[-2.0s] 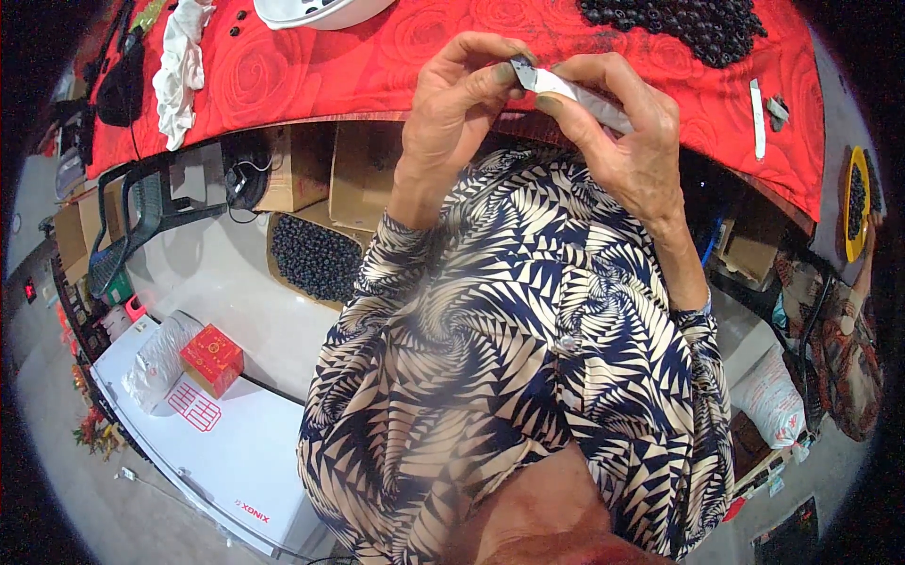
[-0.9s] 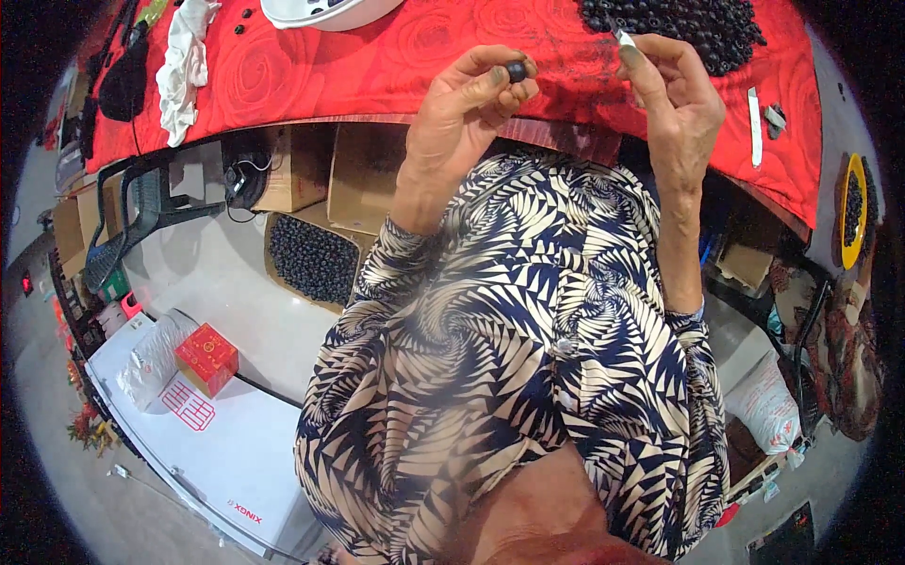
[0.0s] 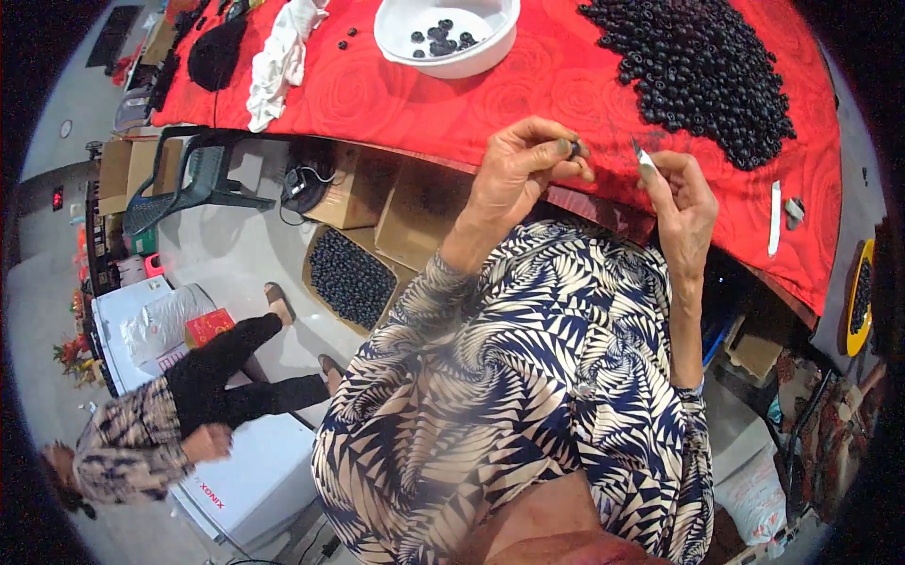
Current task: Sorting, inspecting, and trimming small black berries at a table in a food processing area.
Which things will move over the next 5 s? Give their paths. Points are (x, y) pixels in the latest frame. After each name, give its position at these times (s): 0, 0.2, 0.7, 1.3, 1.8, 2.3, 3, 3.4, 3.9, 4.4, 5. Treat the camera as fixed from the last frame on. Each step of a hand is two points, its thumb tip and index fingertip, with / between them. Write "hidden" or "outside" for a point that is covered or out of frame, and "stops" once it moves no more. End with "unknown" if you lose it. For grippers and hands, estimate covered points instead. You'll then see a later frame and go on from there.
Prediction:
small knife with white-wrapped handle: (648, 165) (654, 168) (657, 172) (655, 173) (648, 172) (645, 175) (632, 161) (624, 175) (620, 179) stops
small black berry-like bead: (574, 147) (514, 52) hidden hidden hidden hidden hidden hidden hidden hidden hidden
small black berry-like bead: hidden hidden hidden hidden (597, 106) (592, 126) (581, 139) (585, 145) stops
left hand: (555, 139)/(566, 132) (509, 55)/(514, 46) (570, 52)/(563, 40) (622, 84)/(621, 70) (575, 94)/(584, 90) (572, 120)/(592, 109) (567, 138)/(582, 126) (572, 150)/(578, 126) stops
right hand: (645, 170)/(648, 163) (650, 175)/(652, 168) (652, 178)/(656, 173) (649, 178)/(653, 172) (643, 178)/(647, 173) (639, 182)/(644, 176) (628, 170)/(634, 160) (616, 184)/(630, 167) (610, 189)/(623, 170) stops

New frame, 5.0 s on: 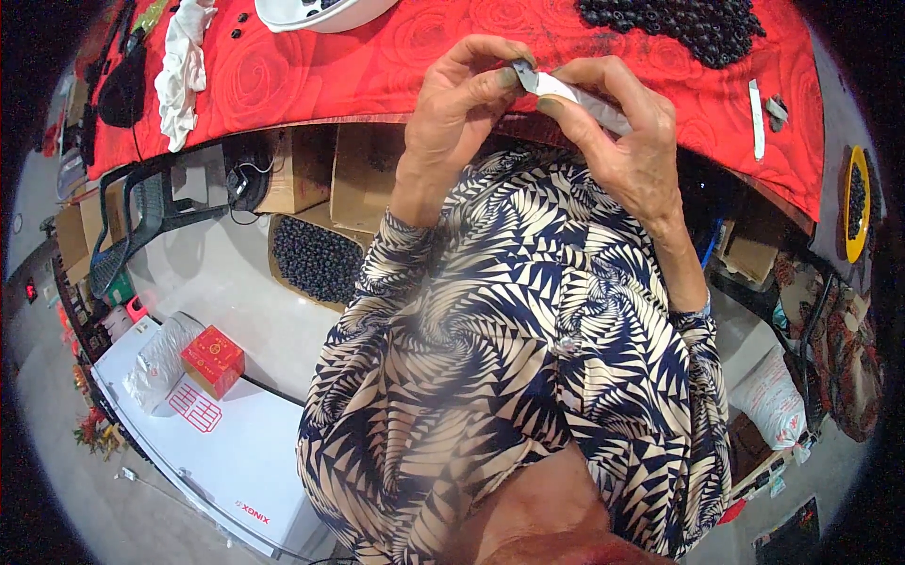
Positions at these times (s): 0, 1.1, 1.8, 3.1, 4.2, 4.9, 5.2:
small knife with white-wrapped handle: (564, 92) (639, 44) (609, 58) (562, 97) (563, 94) (575, 85) (571, 89)
left hand: (502, 76)/(508, 48) (493, 64)/(512, 42) (489, 67)/(501, 50) (513, 87)/(504, 57) (515, 91)/(501, 62) (495, 70)/(497, 42) (495, 65)/(498, 45)
right hand: (553, 105)/(564, 81) (636, 54)/(640, 40) (607, 69)/(611, 57) (548, 112)/(565, 85) (549, 108)/(564, 82) (563, 99)/(576, 77) (558, 102)/(571, 79)

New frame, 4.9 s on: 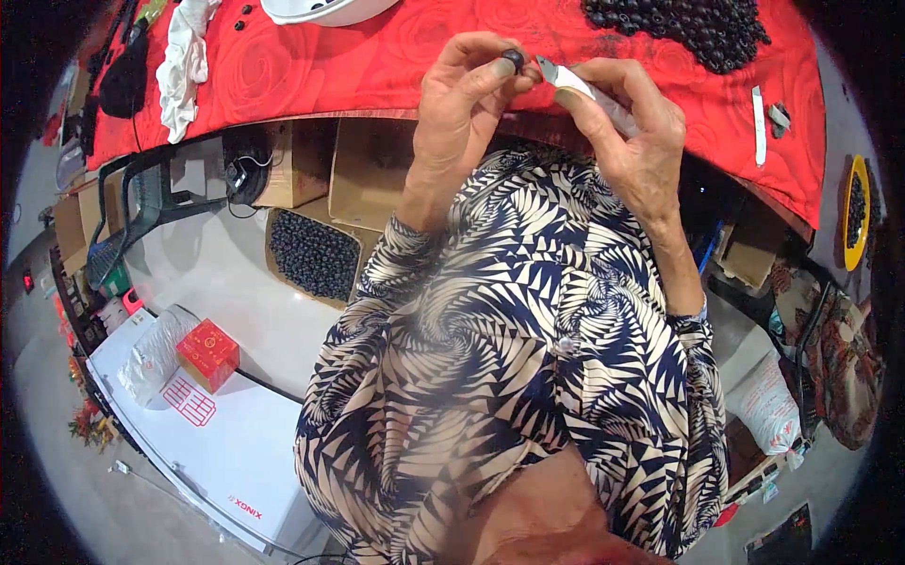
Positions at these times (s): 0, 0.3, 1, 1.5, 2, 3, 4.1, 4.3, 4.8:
small knife with white-wrapped handle: (578, 86) (574, 90) (568, 90) (574, 87) (584, 80) (561, 101) (571, 88) (579, 86) (582, 93)
small black berry-like bead: (513, 59) (515, 64) (507, 59) (511, 63) (527, 71) (521, 69) (521, 62) (527, 62) (538, 74)
left hand: (498, 69)/(501, 40) (498, 64)/(502, 44) (490, 64)/(498, 47) (480, 63)/(505, 45) (496, 69)/(521, 57) (502, 83)/(502, 54) (507, 77)/(506, 45) (508, 69)/(515, 47) (521, 74)/(528, 62)
right hand: (566, 100)/(580, 78) (561, 103)/(575, 80) (557, 105)/(571, 83) (562, 100)/(577, 82) (571, 93)/(585, 76) (551, 114)/(564, 90) (562, 102)/(578, 78) (570, 98)/(584, 78) (570, 96)/(582, 83)

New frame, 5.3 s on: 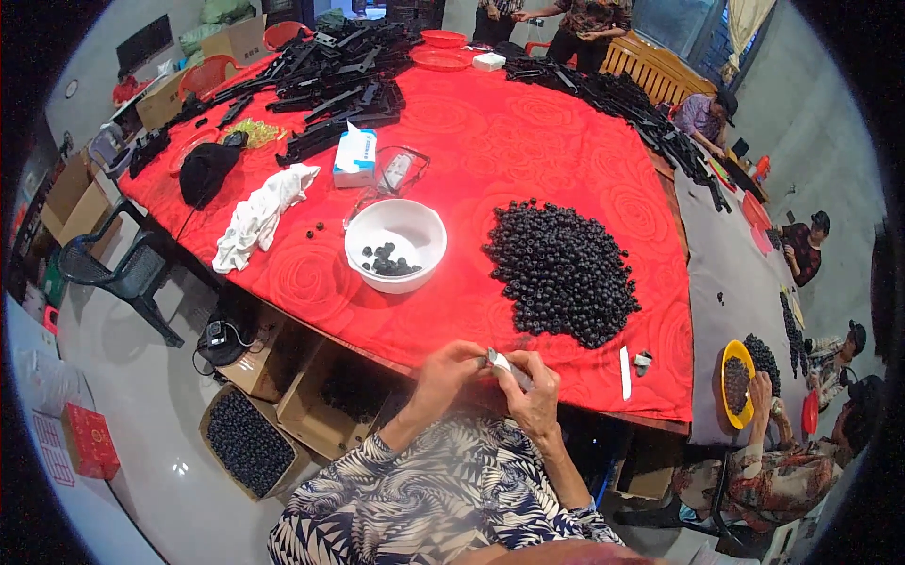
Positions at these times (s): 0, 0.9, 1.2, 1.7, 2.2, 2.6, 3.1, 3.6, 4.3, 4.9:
small black berry-like bead: (486, 359) (476, 357) (477, 361) (480, 366) (478, 367) (480, 368) (481, 373) (482, 373) (453, 332) hidden
left hand: (476, 360)/(481, 352) (472, 357)/(475, 350) (474, 362)/(481, 354) (475, 367)/(478, 361) (476, 367)/(479, 362) (477, 367)/(480, 363) (478, 370)/(479, 368) (476, 369)/(474, 369) (449, 332)/(452, 329) (387, 245)/(380, 237)

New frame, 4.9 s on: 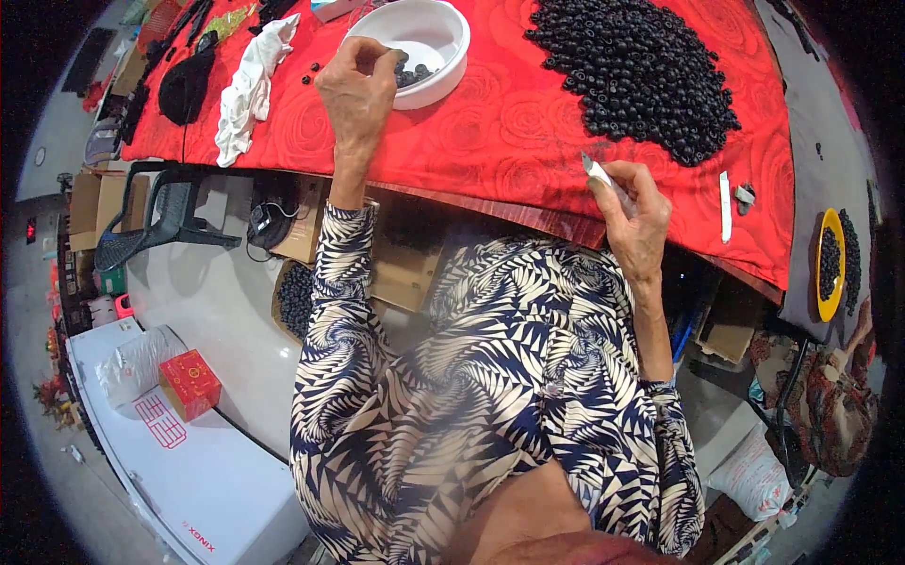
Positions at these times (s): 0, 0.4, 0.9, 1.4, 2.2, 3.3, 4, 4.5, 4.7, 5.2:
small knife with white-wrapped handle: (602, 178) (619, 183) (593, 183) (591, 224) (598, 210) (586, 207) (577, 195) (576, 202) (574, 203) (581, 201)
left hand: (396, 53)/(385, 47) (416, 2)/outside outside unknown
right hand: (594, 181)/(606, 171) (611, 189)/(623, 181) (585, 187)/(597, 177) (582, 226)/(596, 211) (588, 214)/(600, 203) (575, 212)/(590, 200) (569, 201)/(581, 192) (569, 210)/(578, 199) (568, 206)/(576, 196) (575, 205)/(585, 196)

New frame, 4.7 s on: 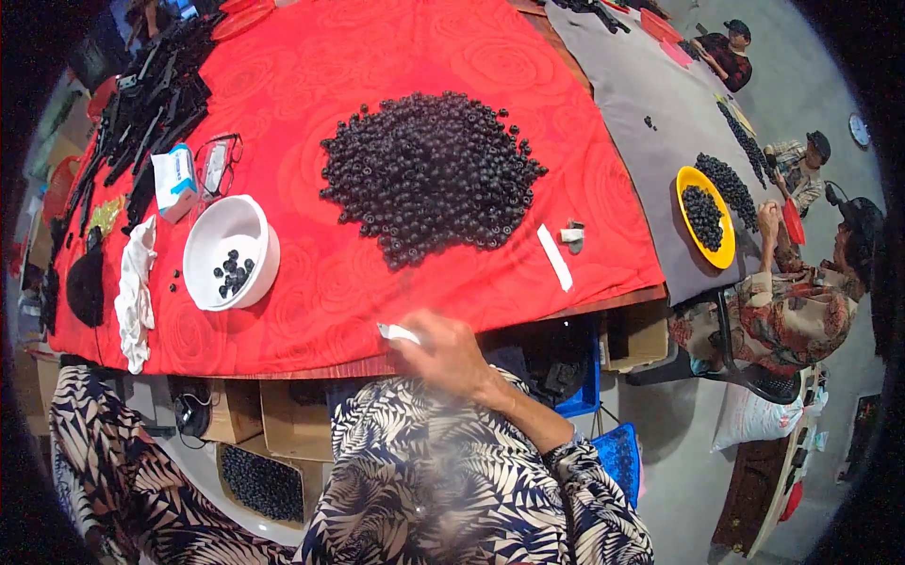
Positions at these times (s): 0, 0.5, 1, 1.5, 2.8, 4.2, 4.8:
small knife with white-wrapped handle: (403, 335) (409, 331) (409, 329) (411, 324) (411, 324) (421, 289) (401, 290)
small black berry-like bead: hidden hidden hidden (343, 207) (355, 269) (358, 282) (362, 280)
right hand: (399, 341)/(404, 328) (404, 336)/(411, 324) (407, 336)/(413, 325) (405, 331)/(413, 321) (409, 331)/(416, 319) (419, 298)/(422, 286) (401, 301)/(406, 285)

